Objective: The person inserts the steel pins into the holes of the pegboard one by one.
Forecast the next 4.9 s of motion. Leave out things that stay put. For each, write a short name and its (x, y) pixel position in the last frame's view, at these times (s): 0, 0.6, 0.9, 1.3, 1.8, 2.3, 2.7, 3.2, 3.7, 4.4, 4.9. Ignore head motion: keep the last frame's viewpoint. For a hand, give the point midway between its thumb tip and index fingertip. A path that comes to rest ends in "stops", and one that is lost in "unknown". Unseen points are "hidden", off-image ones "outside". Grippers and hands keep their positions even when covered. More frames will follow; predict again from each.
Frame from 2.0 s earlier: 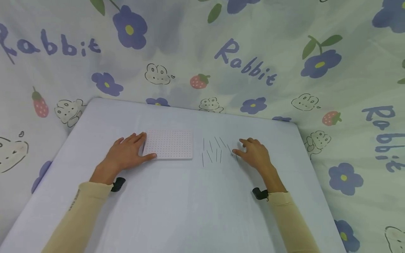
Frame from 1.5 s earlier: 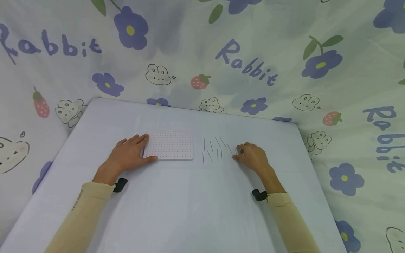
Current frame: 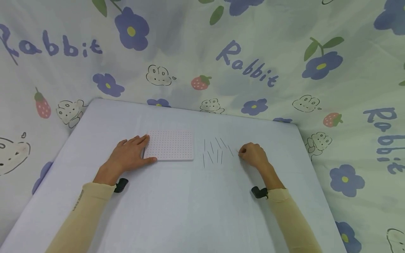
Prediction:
thin steel pin: (239, 153) (238, 153) (237, 153) (233, 148) (219, 134) (208, 129) (201, 129) (195, 129) (191, 131) stops
right hand: (234, 156) (235, 157) (236, 157) (230, 148) (214, 133) (203, 127) (196, 126) (191, 125) (185, 127) (183, 131) (182, 131)

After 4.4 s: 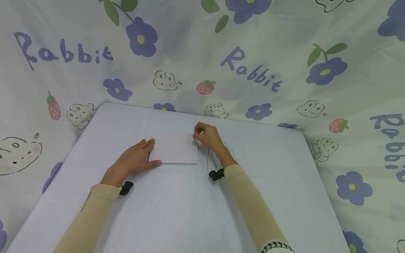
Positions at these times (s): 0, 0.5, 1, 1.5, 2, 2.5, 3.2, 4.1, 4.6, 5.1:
right hand: (188, 134) (187, 135) (186, 134) (187, 136) (187, 136) (198, 130) (229, 141) (228, 153) stops

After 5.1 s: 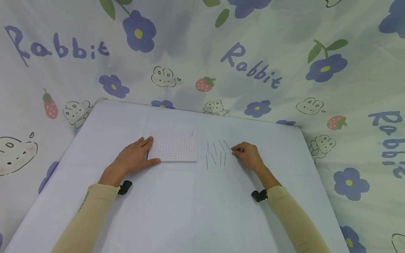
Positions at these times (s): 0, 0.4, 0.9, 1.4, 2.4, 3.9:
thin steel pin: (232, 150) (232, 150) (232, 151) (232, 150) (232, 147) (198, 133)
right hand: (226, 152) (227, 152) (228, 152) (228, 153) (228, 148) (193, 130)

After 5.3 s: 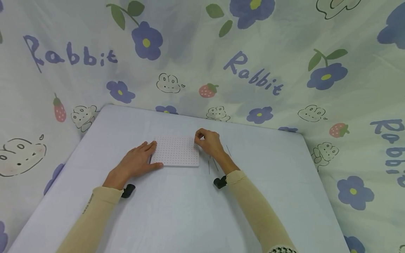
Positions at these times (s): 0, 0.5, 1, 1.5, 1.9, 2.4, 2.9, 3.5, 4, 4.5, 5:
right hand: (189, 139) (189, 141) (188, 141) (193, 138) (207, 134) (218, 135) (223, 139) (223, 147) (222, 150) stops

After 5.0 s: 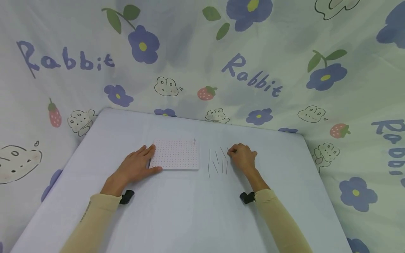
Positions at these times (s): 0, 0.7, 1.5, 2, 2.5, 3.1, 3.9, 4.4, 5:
thin steel pin: (228, 151) (228, 151) (228, 152) (228, 152) (228, 152) (225, 144) (207, 146) (200, 147) (196, 147)
right hand: (222, 153) (223, 153) (224, 155) (224, 154) (225, 154) (221, 146) (201, 144) (193, 144) (189, 144)

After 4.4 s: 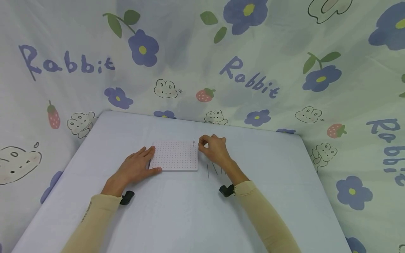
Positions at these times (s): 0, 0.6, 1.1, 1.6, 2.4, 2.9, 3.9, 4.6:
right hand: (193, 145) (189, 145) (187, 146) (187, 146) (187, 148) (187, 147) (211, 143) (218, 148)

